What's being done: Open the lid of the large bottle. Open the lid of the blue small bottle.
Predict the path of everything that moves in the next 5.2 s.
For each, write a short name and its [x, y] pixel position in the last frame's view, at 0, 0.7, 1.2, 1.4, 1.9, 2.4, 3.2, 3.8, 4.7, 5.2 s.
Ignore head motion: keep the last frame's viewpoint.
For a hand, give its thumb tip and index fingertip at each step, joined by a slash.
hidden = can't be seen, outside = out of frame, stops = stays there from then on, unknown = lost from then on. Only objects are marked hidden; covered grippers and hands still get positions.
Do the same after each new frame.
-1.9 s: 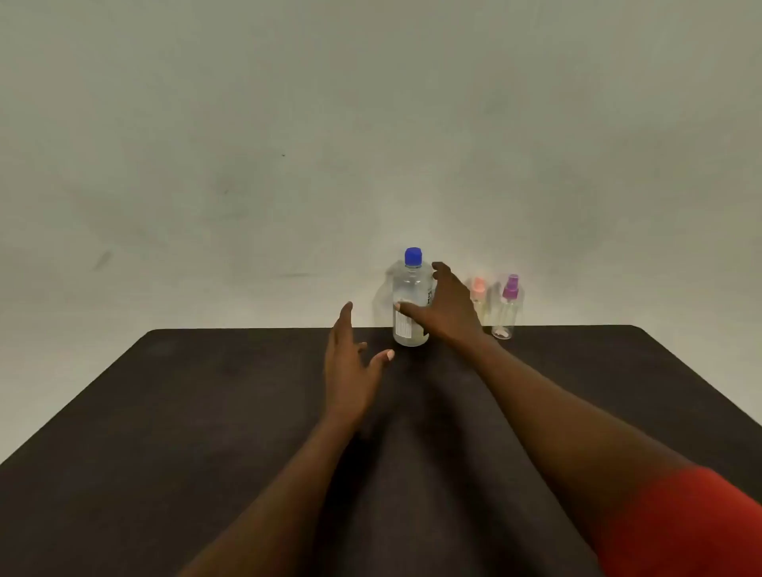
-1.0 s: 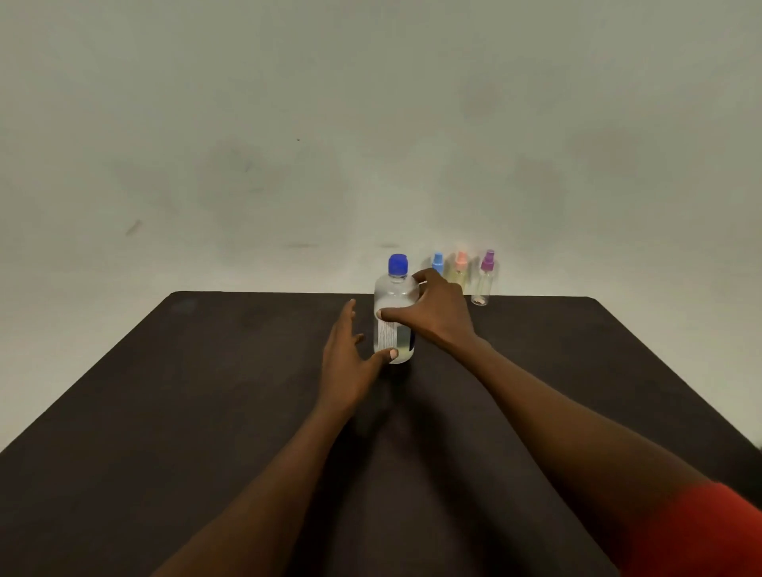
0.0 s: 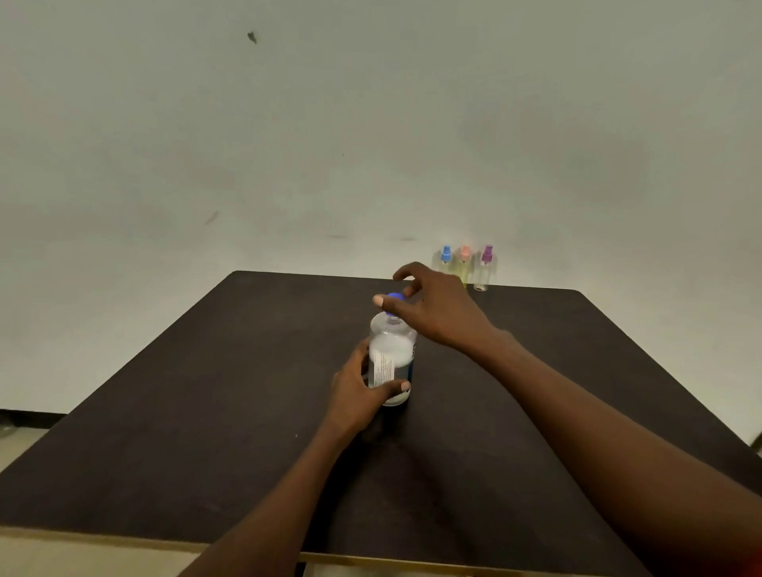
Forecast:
dark blue screw cap: [395, 299] [394, 303] [394, 300] [393, 304] [399, 294] [443, 368] [448, 382] stops
small clear bottle of the blue sprayer: [444, 268] [444, 268] [444, 268] [444, 268] [444, 268] [444, 268] [444, 268] [444, 268] [387, 285] [355, 278]
light blue spray top with tube: [446, 253] [446, 253] [446, 253] [446, 253] [446, 253] [446, 253] [446, 253] [446, 253] [407, 265] [373, 260]
left hand: [409, 382]/[387, 336] [404, 388]/[383, 343] [406, 388]/[386, 343] [405, 389]/[385, 344] [405, 387]/[382, 341] [405, 390]/[385, 345] [363, 331]/[368, 326] [374, 291]/[373, 281] [384, 292]/[370, 266] [359, 285]/[359, 262]
right hand: [376, 296]/[394, 278] [373, 310]/[378, 309] [376, 302]/[392, 300] [394, 308]/[379, 303] [393, 302]/[386, 291] [440, 374]/[443, 370] [459, 340]/[469, 334] [440, 267]/[449, 246] [397, 272]/[400, 269] [364, 255]/[368, 260]

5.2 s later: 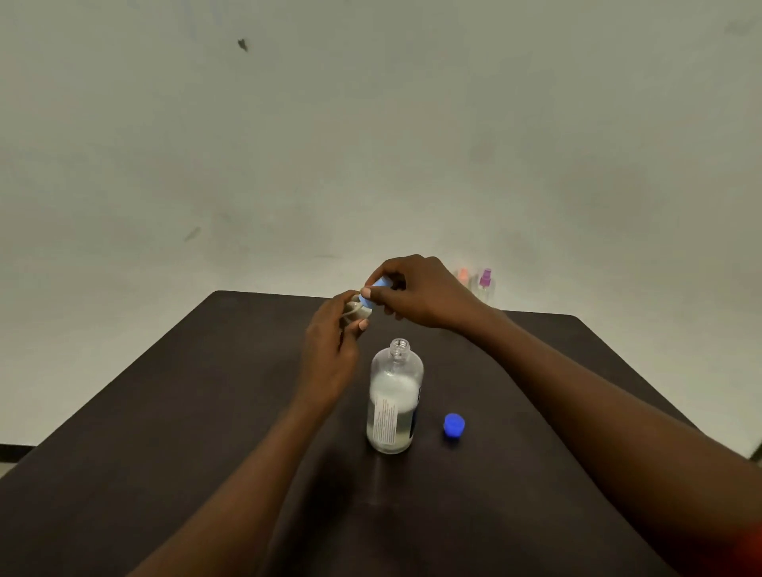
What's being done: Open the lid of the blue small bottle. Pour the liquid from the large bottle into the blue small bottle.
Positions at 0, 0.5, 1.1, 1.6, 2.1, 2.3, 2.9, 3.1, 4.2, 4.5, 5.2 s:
small clear bottle of the blue sprayer: [355, 312] [352, 425] [360, 451] [366, 457] [367, 457] [368, 460] [363, 457] [355, 445] [334, 427] stops
light blue spray top with tube: [375, 292] [382, 418] [391, 450] [394, 457] [397, 451] [401, 452] [484, 439] [518, 425] [480, 439] [487, 445] [486, 447]
left hand: [357, 318]/[358, 292] [357, 433]/[361, 405] [365, 448]/[358, 462] [371, 453]/[365, 459] [371, 452]/[364, 460] [372, 457]/[367, 461] [365, 451]/[362, 459] [367, 448]/[365, 439] [355, 429]/[339, 405] stops
right hand: [366, 286]/[369, 290] [364, 397]/[383, 429] [379, 455]/[370, 437] [385, 442]/[379, 429] [387, 447]/[379, 444] [393, 459]/[386, 441] [479, 446]/[471, 430] [511, 429]/[519, 422] [460, 444]/[478, 414] [478, 448]/[481, 422] [464, 429]/[494, 392]

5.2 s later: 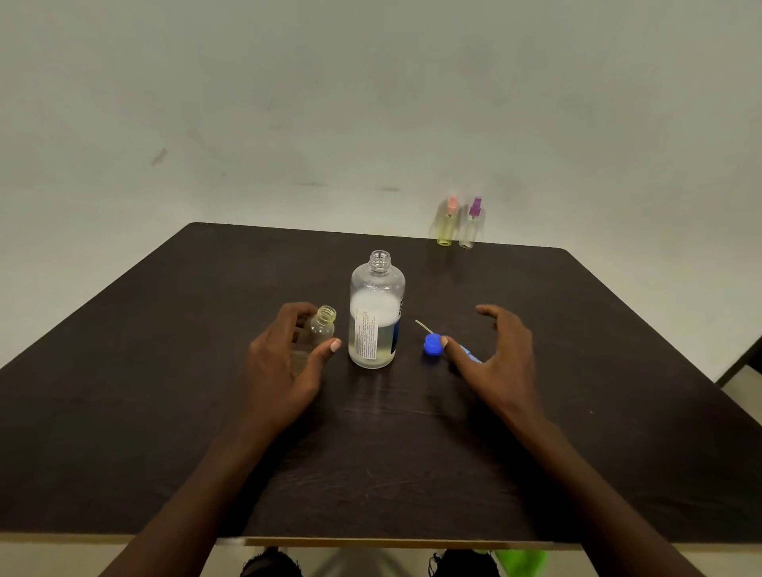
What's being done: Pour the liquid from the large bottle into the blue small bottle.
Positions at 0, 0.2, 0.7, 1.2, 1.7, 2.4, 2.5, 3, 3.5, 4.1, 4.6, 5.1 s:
large clear bottle with label: [375, 314] [375, 314] [364, 312] [358, 276] [349, 291] [349, 292] [349, 291] [350, 292] [350, 286] [353, 281] [353, 276] [355, 273]
left hand: [337, 338]/[322, 314] [319, 333]/[311, 308] [333, 348]/[321, 314] stops
right hand: [445, 341]/[477, 307] [404, 333]/[431, 276] [351, 320]/[372, 267] [358, 303]/[352, 245] [358, 316]/[341, 259] [354, 309]/[335, 268] [353, 309]/[334, 266] [355, 307]/[334, 266] [356, 300]/[335, 263] [364, 293]/[339, 255] [365, 290]/[339, 250] [366, 289]/[341, 247]

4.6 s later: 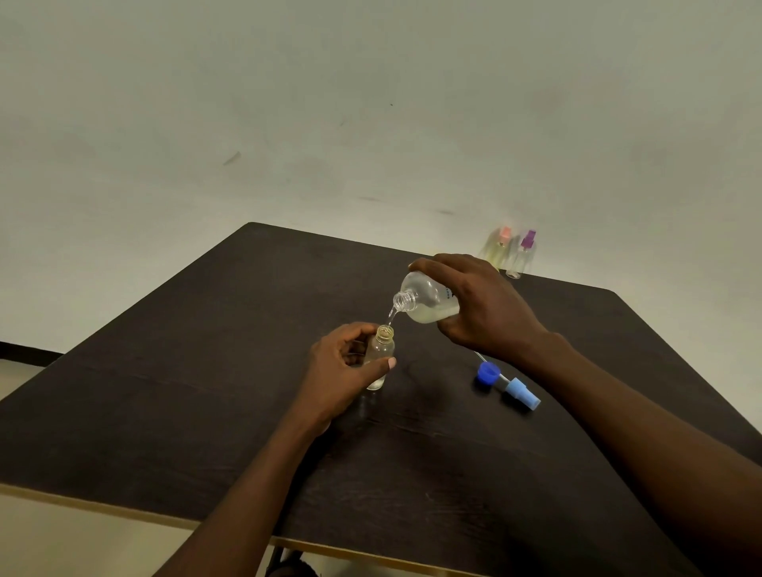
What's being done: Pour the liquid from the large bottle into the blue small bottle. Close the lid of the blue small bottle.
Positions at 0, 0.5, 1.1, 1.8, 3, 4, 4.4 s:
large clear bottle with label: [433, 297] [434, 295] [434, 297] [434, 299] [441, 314] stops
light blue spray top with tube: [522, 394] [522, 394] [522, 394] [522, 394] [522, 394] [542, 384] [533, 325]
right hand: [432, 311]/[412, 269] [433, 310]/[414, 267] [432, 313]/[414, 268] [432, 313]/[413, 270] [431, 310]/[448, 279] [523, 384]/[538, 386] [510, 324]/[496, 318]

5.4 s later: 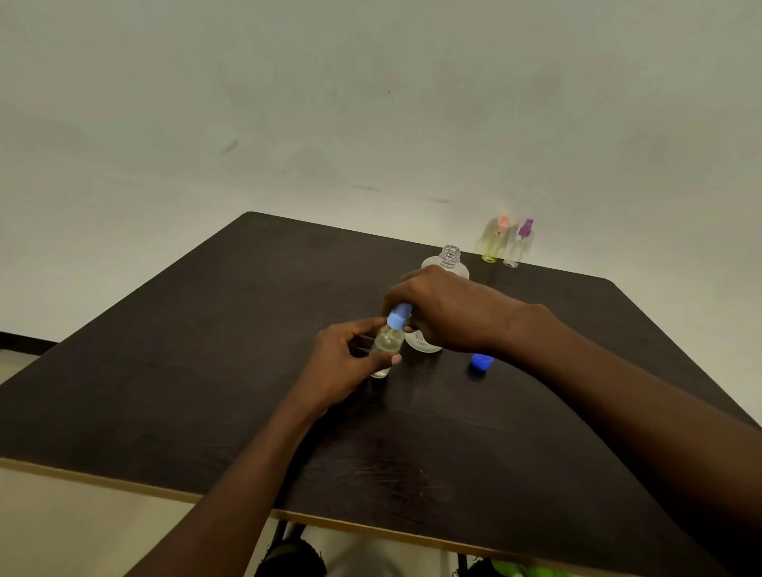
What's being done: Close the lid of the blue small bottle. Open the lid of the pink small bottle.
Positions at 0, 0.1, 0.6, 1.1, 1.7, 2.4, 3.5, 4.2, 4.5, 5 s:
small clear bottle of the blue sprayer: [386, 350] [386, 350] [384, 352] [385, 351] [388, 350] [385, 350] [382, 358] [293, 291] stops
light blue spray top with tube: [399, 315] [397, 314] [398, 312] [397, 315] [402, 313] [398, 314] [390, 315] [293, 256] stops
left hand: [399, 358]/[396, 321] [399, 358]/[397, 319] [396, 359]/[396, 330] [399, 360]/[398, 324] [401, 359]/[398, 324] [397, 355]/[400, 324] [394, 360]/[392, 335] [300, 288]/[289, 259] [300, 277]/[270, 243] [421, 236]/[408, 203]
right hand: [419, 313]/[390, 317] [416, 312]/[391, 309] [376, 316]/[406, 321] [392, 318]/[398, 319] [382, 316]/[415, 325] [387, 325]/[379, 310] [372, 326]/[377, 311] [406, 268]/[405, 245] [449, 249]/[450, 224] [514, 265]/[521, 250]

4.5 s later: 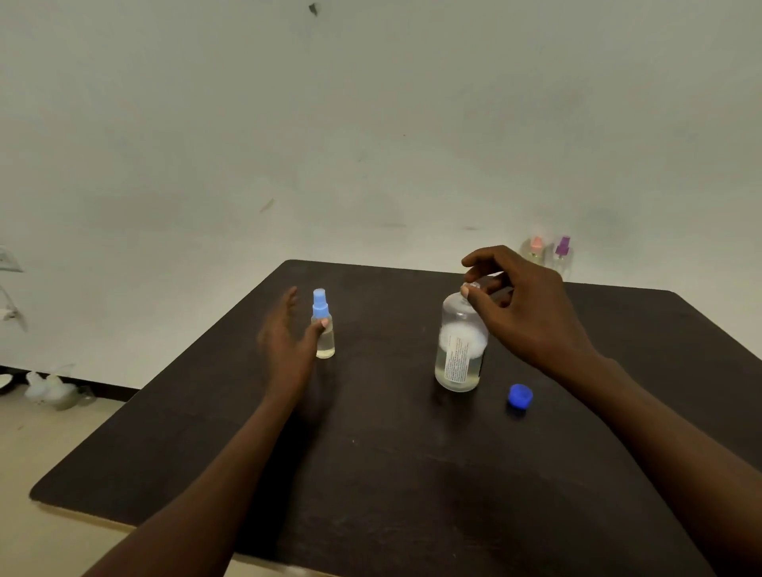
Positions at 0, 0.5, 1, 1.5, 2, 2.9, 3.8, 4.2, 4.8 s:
small yellowish bottle of the pink sprayer: [533, 258] [533, 258] [533, 258] [506, 264] [455, 253] [414, 384] [435, 410] stops
pink spray top: [537, 244] [537, 244] [537, 244] [519, 240] [471, 216] [460, 369] [483, 412] stops
left hand: [328, 322]/[299, 291] [443, 271]/[428, 239] [506, 247]/[489, 214] [488, 267]/[480, 245] [458, 256]/[452, 237] [422, 402]/[435, 363] [444, 425]/[453, 394] [437, 428]/[451, 397] [432, 424]/[454, 394]
right hand: [465, 287]/[463, 262] [547, 290]/[555, 274] [547, 246]/[538, 223] [513, 248]/[512, 242] [465, 227]/[462, 218] [443, 370]/[450, 372] [461, 399]/[463, 414] [462, 394]/[463, 425] [472, 412]/[467, 389]

